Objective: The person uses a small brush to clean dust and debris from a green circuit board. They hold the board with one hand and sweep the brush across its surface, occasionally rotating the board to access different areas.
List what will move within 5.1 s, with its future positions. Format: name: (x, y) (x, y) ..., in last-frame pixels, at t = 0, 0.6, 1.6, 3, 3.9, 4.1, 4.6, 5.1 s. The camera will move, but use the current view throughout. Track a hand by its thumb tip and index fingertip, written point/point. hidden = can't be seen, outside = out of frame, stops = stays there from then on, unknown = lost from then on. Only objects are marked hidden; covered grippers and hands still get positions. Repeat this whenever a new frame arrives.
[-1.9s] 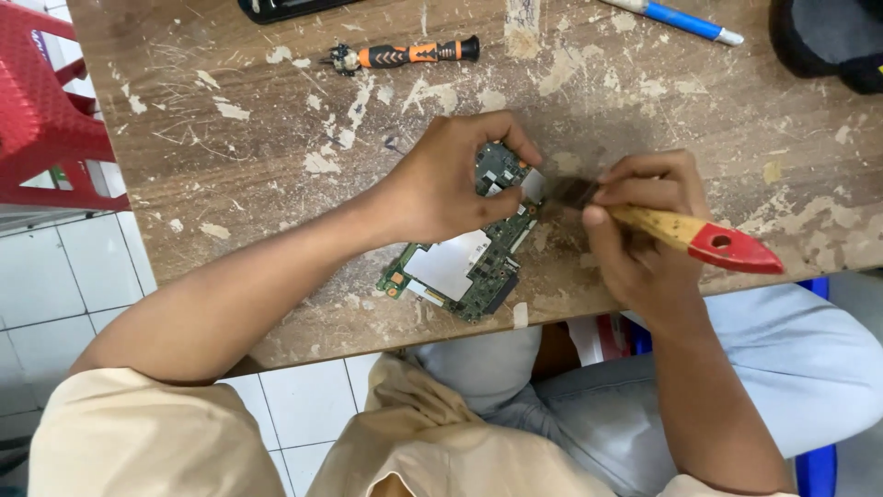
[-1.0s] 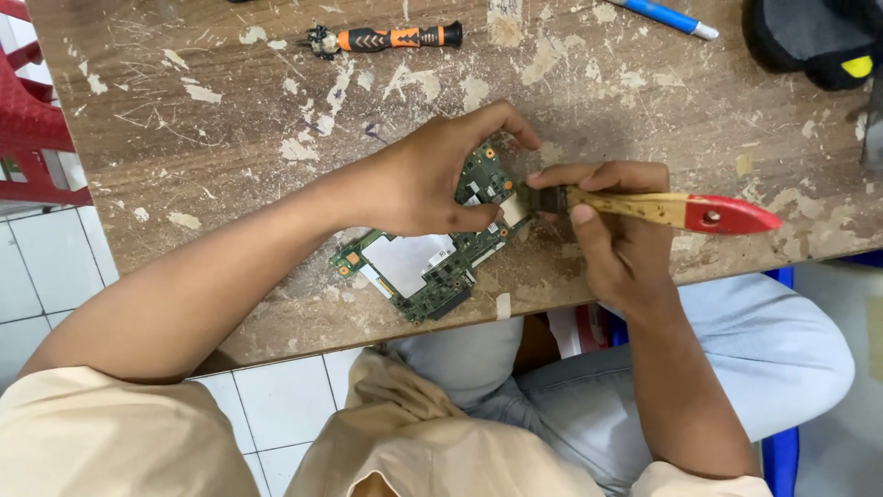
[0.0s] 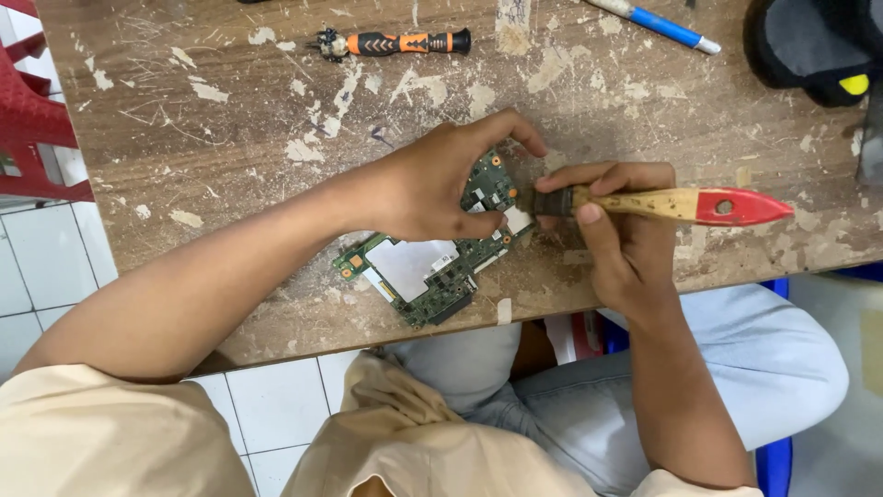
wooden brush with red tip: (655, 203) (647, 187) (656, 189) (649, 183) stops
left hand: (499, 227)/(540, 156) (503, 227)/(545, 156) (502, 227)/(540, 155) (507, 232)/(548, 135) stops
right hand: (587, 204)/(606, 190) (586, 200)/(591, 194) (591, 194)/(603, 179) (558, 202)/(568, 181) (557, 201)/(563, 180) (561, 202)/(559, 192) stops

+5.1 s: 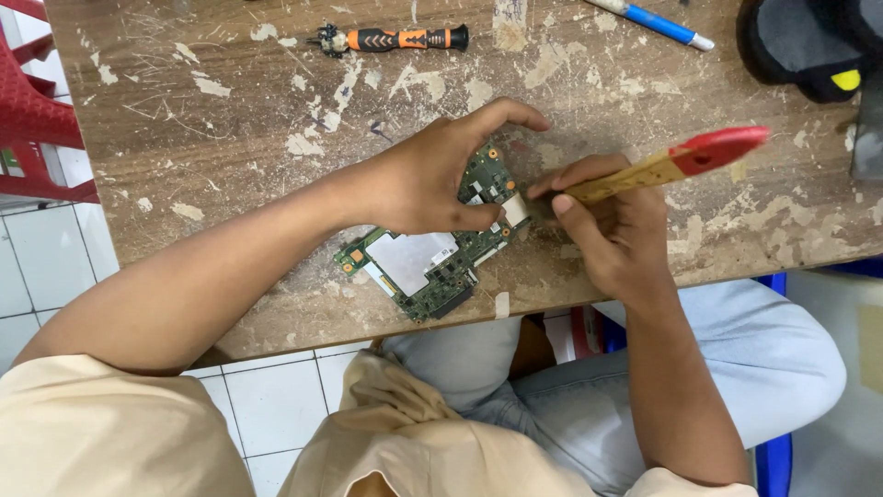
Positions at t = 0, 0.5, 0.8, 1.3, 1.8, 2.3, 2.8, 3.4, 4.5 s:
wooden brush with red tip: (642, 174) (618, 261) (550, 264) (539, 258) (589, 242) (600, 217) (597, 204) (593, 206) (616, 207)
left hand: (501, 223)/(545, 132) (497, 189)/(540, 138) (495, 182)/(538, 144) (499, 181)/(539, 145) (494, 181)/(538, 145) (495, 180)/(538, 147) (495, 180)/(538, 149) (494, 180)/(537, 148) (487, 177)/(538, 147)
right hand: (558, 196)/(557, 186) (532, 234)/(543, 223) (509, 235)/(507, 228) (509, 235)/(509, 233) (491, 241)/(525, 215) (506, 216)/(540, 193) (506, 194)/(534, 179) (503, 201)/(531, 188) (523, 188)/(549, 177)

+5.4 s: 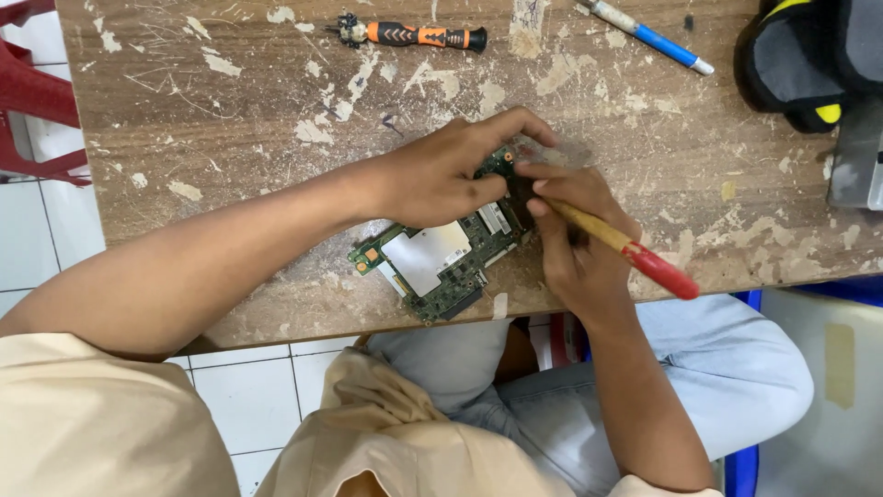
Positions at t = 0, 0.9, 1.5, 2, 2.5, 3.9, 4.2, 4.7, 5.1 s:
wooden brush with red tip: (603, 233) (646, 208) (648, 208) (632, 209) (625, 236) (604, 233) (595, 239) (603, 259) (596, 255)
left hand: (498, 181)/(551, 150) (502, 180)/(545, 153) (503, 180)/(545, 154) (503, 181)/(555, 150) (500, 178)/(552, 149) (498, 163)/(550, 152) (498, 163)/(550, 152) (500, 164)/(550, 152) (492, 167)/(548, 152)
right hand: (532, 199)/(536, 190) (572, 184)/(583, 173) (570, 184)/(584, 173) (548, 186)/(567, 177) (542, 211)/(553, 195) (534, 218)/(532, 213) (533, 219)/(532, 214) (517, 240)/(517, 232) (527, 226)/(530, 228)

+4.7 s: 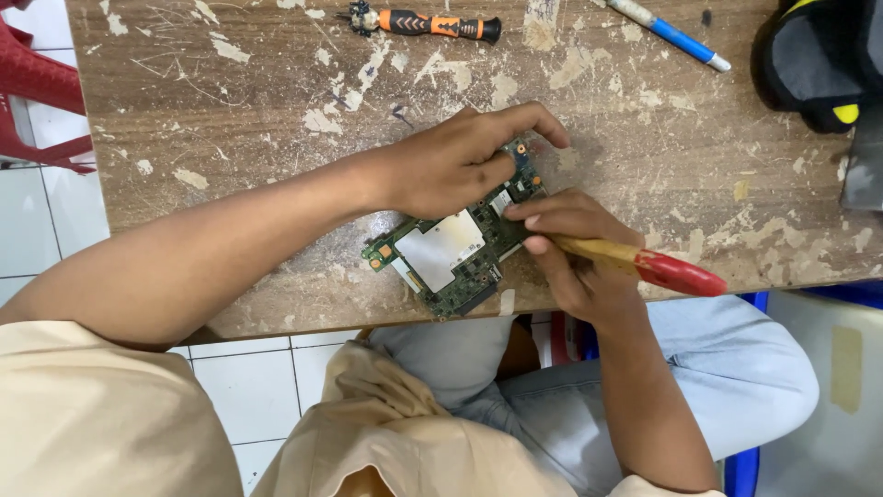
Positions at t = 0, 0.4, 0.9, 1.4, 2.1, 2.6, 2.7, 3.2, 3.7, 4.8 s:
green circuit board: (464, 232) (461, 233) (465, 230) (462, 229) (463, 230) (465, 232) (466, 230) (471, 231) (469, 229) (482, 229)
wooden brush with red tip: (615, 257) (607, 253) (584, 301) (596, 263) (566, 254) (626, 230) (649, 235) (616, 243) (659, 236) (628, 234)
left hand: (511, 158)/(562, 148) (502, 161)/(560, 147) (500, 159)/(563, 146) (501, 158)/(561, 145) (503, 157)/(559, 145) (500, 155)/(562, 147) (500, 156)/(560, 144) (497, 155)/(565, 144) (509, 156)/(564, 147) (511, 176)/(559, 163)
right hand: (527, 236)/(527, 228) (537, 222)/(540, 225) (512, 278)/(507, 277) (514, 246)/(525, 239) (499, 220)/(500, 218) (565, 206)/(566, 206) (567, 215)/(569, 215) (546, 233)/(551, 224) (579, 211)/(588, 211) (553, 202)/(598, 219)

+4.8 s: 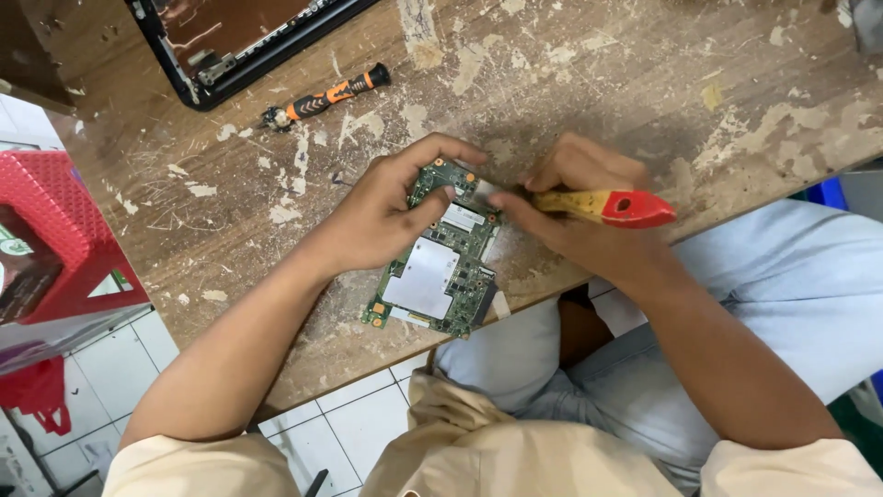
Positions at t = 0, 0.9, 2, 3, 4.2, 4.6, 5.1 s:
green circuit board: (437, 253) (438, 253) (436, 253) (434, 253) (442, 254) (484, 165) (496, 177)
wooden brush with red tip: (579, 203) (569, 213) (581, 200) (589, 169) (612, 183) (693, 145) (661, 152)
left hand: (446, 195)/(482, 166) (449, 197)/(482, 165) (444, 196)/(481, 169) (449, 202)/(471, 135) (452, 189)/(477, 119) (429, 159)/(424, 99) (466, 201)/(467, 130)
right hand: (495, 201)/(541, 201) (488, 224)/(504, 218) (497, 197)/(514, 200) (509, 186)/(526, 169) (541, 163)/(551, 150) (626, 120)/(643, 107) (584, 148)/(604, 130)

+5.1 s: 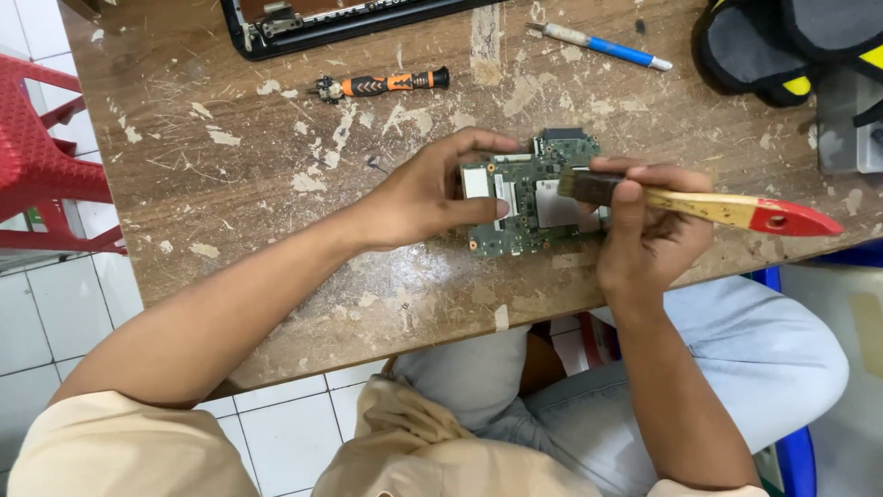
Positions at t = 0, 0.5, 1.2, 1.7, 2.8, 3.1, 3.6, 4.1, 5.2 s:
green circuit board: (535, 195) (533, 211) (531, 209) (530, 208) (528, 208) (528, 206) (528, 204) (521, 159) (521, 152)
wooden brush with red tip: (695, 204) (622, 246) (590, 281) (588, 282) (618, 272) (614, 265) (611, 266) (592, 248) (617, 228)
left hand: (505, 210)/(515, 147) (496, 229)/(519, 190) (498, 229)/(519, 190) (496, 227)/(517, 193) (500, 211)/(515, 187) (498, 210)/(519, 190) (496, 209)/(518, 188) (477, 180)/(492, 157) (490, 196)/(480, 169)
right hand: (634, 186)/(644, 176) (540, 218)/(561, 217) (520, 239)/(535, 243) (523, 239)/(537, 243) (541, 239)/(556, 241) (535, 227)/(552, 231) (533, 233)/(549, 239) (525, 215)/(536, 218) (549, 196)/(561, 201)

